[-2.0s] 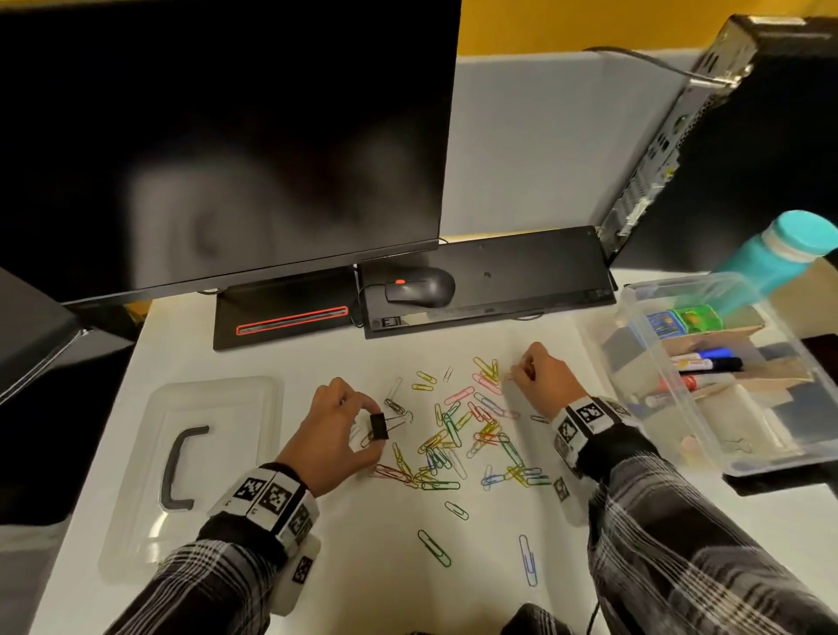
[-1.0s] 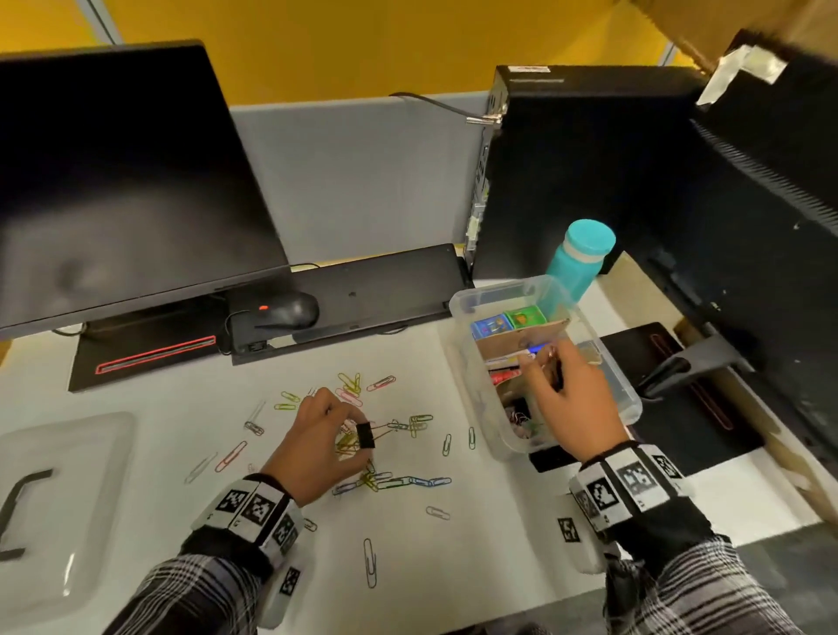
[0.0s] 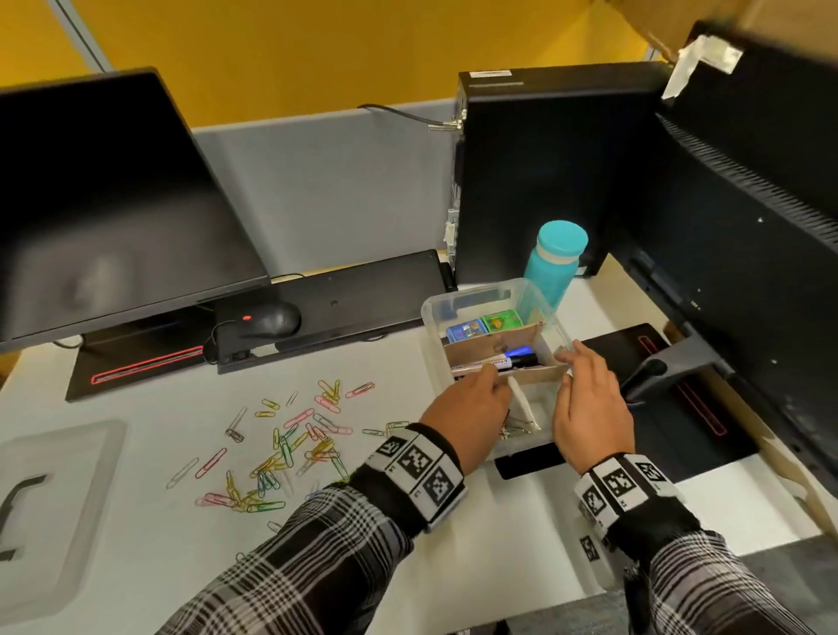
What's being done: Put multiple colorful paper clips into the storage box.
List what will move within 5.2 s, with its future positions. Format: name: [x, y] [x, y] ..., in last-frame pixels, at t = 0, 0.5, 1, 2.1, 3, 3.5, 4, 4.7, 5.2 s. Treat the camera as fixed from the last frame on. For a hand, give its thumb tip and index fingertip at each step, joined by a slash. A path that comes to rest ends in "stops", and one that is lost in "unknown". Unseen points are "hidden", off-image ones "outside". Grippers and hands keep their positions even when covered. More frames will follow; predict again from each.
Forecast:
pile of colorful paper clips: [291, 449] [291, 449] [291, 449] [291, 449] [295, 472] [297, 477] [301, 477] [296, 474] [295, 469]
left hand: [488, 411]/[502, 388] [379, 439]/[379, 419] [342, 549]/[334, 528] [197, 472]/[193, 434] [249, 437]/[263, 396] [270, 429]/[294, 377] [277, 456]/[298, 434] [283, 513]/[275, 433] [282, 482]/[295, 450]
right hand: [566, 379]/[559, 357] [452, 439]/[426, 407] [388, 509]/[390, 489] [352, 543]/[389, 460] [310, 413]/[329, 390] [338, 432]/[341, 402] [339, 449]/[345, 419] [324, 505]/[366, 422] [337, 463]/[343, 448]

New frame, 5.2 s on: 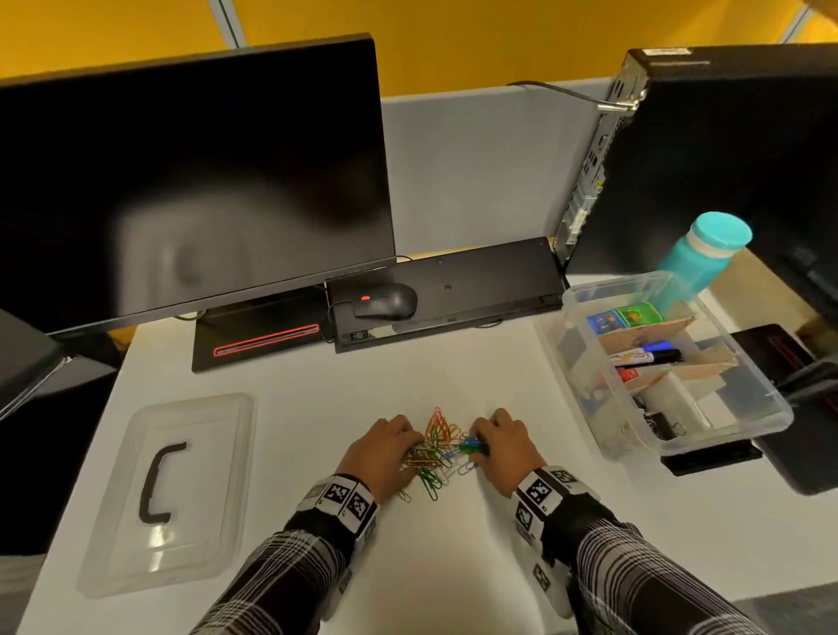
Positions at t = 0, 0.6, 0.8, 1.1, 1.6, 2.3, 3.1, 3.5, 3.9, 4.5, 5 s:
clear plastic storage box: [665, 365] [665, 365] [665, 365] [665, 365] [665, 365] [633, 363] [587, 349] stops
pile of colorful paper clips: [440, 452] [459, 463] [459, 463] [459, 463] [459, 463] [459, 463] [459, 463] [459, 463] [459, 463] [447, 458] [444, 451]
small bunch of paper clips: hidden [490, 438] [498, 425] [551, 386] [716, 390] hidden hidden hidden hidden hidden hidden
small bunch of colorful paper clips: hidden hidden [428, 449] [439, 435] [487, 440] [448, 441] [575, 410] [651, 391] hidden hidden hidden
left hand: [420, 464]/[426, 433] [416, 451]/[421, 445] [421, 451]/[428, 442] [443, 432]/[453, 419] [493, 444]/[499, 441] [461, 438]/[463, 426] [638, 377]/[637, 369] [624, 340]/[649, 327] [440, 412]/[439, 390] [433, 476]/[424, 434] [442, 480]/[447, 437]
right hand: [470, 448]/[471, 433] [497, 439]/[486, 439] [505, 428]/[493, 423] [553, 383]/[544, 375] [724, 392]/[708, 382] [718, 367]/[714, 344] [684, 351]/[670, 330] [678, 353]/[662, 338] [564, 371]/[549, 347] [457, 498]/[470, 427] [467, 456]/[462, 445]

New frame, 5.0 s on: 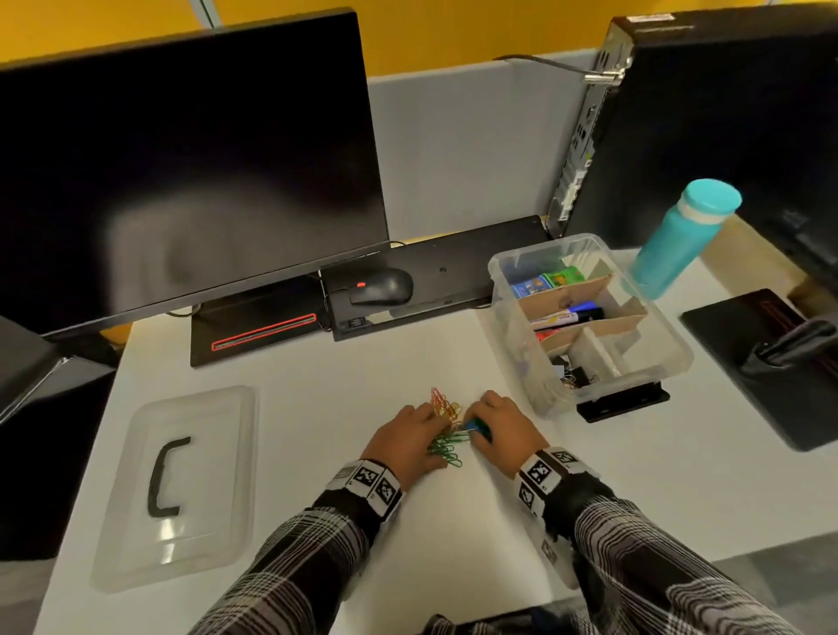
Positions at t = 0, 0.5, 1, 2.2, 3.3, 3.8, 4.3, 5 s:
pile of colorful paper clips: [448, 429] [454, 427] [454, 427] [454, 427] [454, 427] [423, 443] stops
bunch of mostly blue paper clips: [475, 427] [484, 423] [581, 325] hidden hidden hidden hidden hidden
bunch of mostly green paper clips: [443, 446] [430, 441] [426, 438] [651, 331] hidden hidden hidden hidden
few green paper clips: hidden hidden hidden hidden [458, 447] [458, 447] [448, 440] [473, 432]
left hand: [447, 458]/[450, 417] [430, 439]/[431, 430] [434, 439]/[437, 424] [644, 336]/[631, 338] [424, 431]/[460, 390] [427, 481]/[426, 403] [421, 447]/[422, 417] [384, 443]/[415, 421]
right hand: [471, 434]/[465, 424] [484, 423]/[476, 415] [564, 331]/[568, 318] [671, 335]/[652, 333] [482, 455]/[472, 403] [462, 458]/[450, 412] [463, 466]/[458, 459] [458, 408]/[464, 424]

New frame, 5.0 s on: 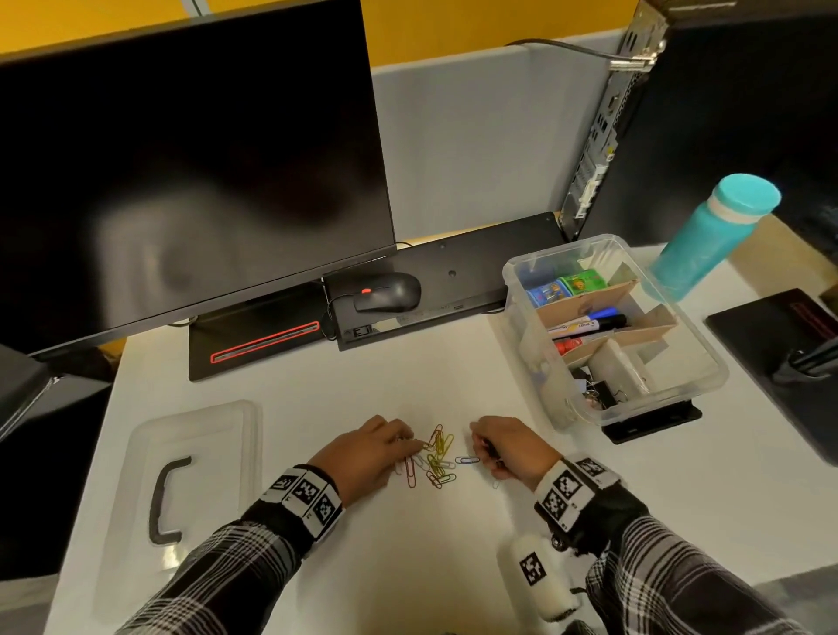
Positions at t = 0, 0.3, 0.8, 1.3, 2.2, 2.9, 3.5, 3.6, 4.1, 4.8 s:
pile of colorful paper clips: [436, 458] [430, 460] [430, 453] [449, 444] [449, 444] [449, 444] [449, 444] [449, 444] [449, 444] hidden
few green paper clips: [488, 448] [492, 446] [497, 443] [503, 440] hidden hidden hidden hidden hidden hidden
few red paper clips: hidden hidden [419, 450] [417, 444] [481, 395] [681, 337] hidden hidden hidden hidden
few mixed-color paper clips: hidden hidden hidden hidden hidden hidden hidden hidden [431, 492] [430, 471]
few yellow, blue and red paper clips: hidden hidden hidden hidden hidden hidden hidden hidden [457, 445] [465, 462]
left hand: [395, 462]/[427, 437] [399, 473]/[406, 461] [376, 502]/[396, 475] [400, 446]/[408, 440] [471, 411]/[477, 403] [668, 344]/[656, 347] [442, 336]/[456, 320] [391, 383]/[403, 363] [388, 463]/[388, 442] [437, 496]/[429, 435]
right hand: [472, 424]/[480, 443] [442, 465]/[444, 453] [444, 463]/[444, 454] [483, 422]/[491, 430] [640, 337]/[635, 345] [711, 346]/[685, 337] [666, 349]/[668, 303] [605, 366]/[592, 330] [485, 481]/[483, 416] [478, 462]/[460, 449]

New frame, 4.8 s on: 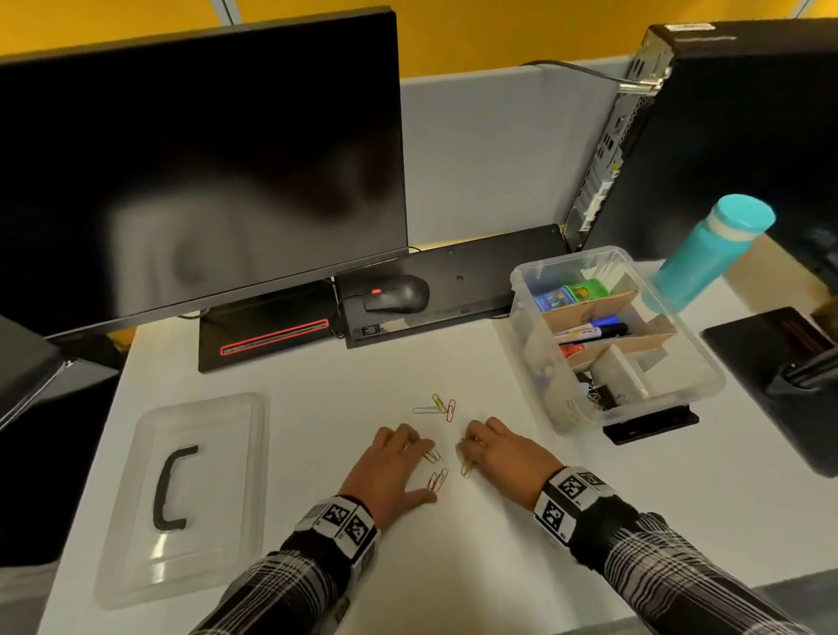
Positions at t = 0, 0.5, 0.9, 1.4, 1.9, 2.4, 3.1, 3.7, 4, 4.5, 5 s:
few mixed-color paper clips: [433, 469] [435, 469] [432, 458] [373, 422] [382, 431] [390, 439] [403, 434] [413, 431] [395, 440] [347, 401] [374, 408]
few yellow, blue and red paper clips: [467, 461] [457, 463] [473, 434] [473, 447] [474, 460] [509, 438] [462, 458] [478, 429] [482, 396] [452, 410] [438, 383]
left hand: [440, 492]/[434, 433] [444, 471]/[444, 449] [429, 452]/[432, 447] [381, 411]/[385, 404] [420, 460]/[422, 450] [416, 437]/[416, 444] [437, 406]/[445, 387] [419, 424]/[408, 424] [395, 434]/[384, 436] [349, 397]/[344, 416] [376, 407]/[368, 426]
right hand: [481, 461]/[463, 448] [502, 502]/[489, 487] [468, 440]/[467, 445] [486, 433]/[487, 445] [477, 458]/[477, 454] [496, 425]/[492, 417] [462, 452]/[466, 441] [471, 434]/[475, 430] [470, 397]/[474, 400] [460, 399]/[457, 399] [463, 387]/[450, 370]

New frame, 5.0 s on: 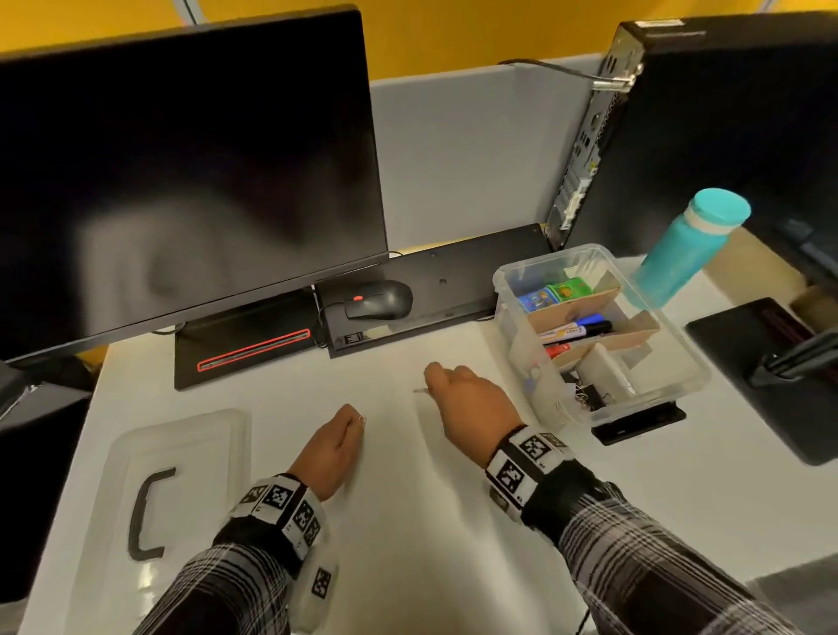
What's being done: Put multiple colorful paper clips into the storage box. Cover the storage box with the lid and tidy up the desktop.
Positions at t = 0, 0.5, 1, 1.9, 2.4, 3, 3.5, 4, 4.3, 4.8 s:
clear plastic storage box: [594, 339] [594, 339] [594, 339] [594, 339] [594, 339] [594, 339] [594, 339] [594, 339] [591, 336] [556, 389]
clear lid with black handle: [160, 518] [160, 518] [160, 518] [160, 518] [160, 518] [199, 468] [455, 302] [588, 328] [586, 328] [554, 381]
few mixed-color paper clips: [359, 419] [445, 416] hidden hidden hidden hidden hidden hidden hidden hidden
left hand: [361, 418]/[353, 438] [442, 412]/[434, 433] [664, 342]/[641, 355] [428, 357]/[433, 369] [124, 513]/[81, 507] [159, 473]/[116, 462] [404, 303]/[349, 267] [552, 300]/[502, 269] [549, 304]/[518, 268] [492, 322]/[464, 335]
right hand: [449, 393]/[435, 377] [621, 358]/[619, 366] [681, 347]/[661, 327] [621, 334]/[646, 265] [292, 496]/[279, 438] [243, 478]/[248, 406] [556, 317]/[550, 265] [663, 316]/[657, 283] [656, 315]/[647, 288] [608, 312]/[598, 287]

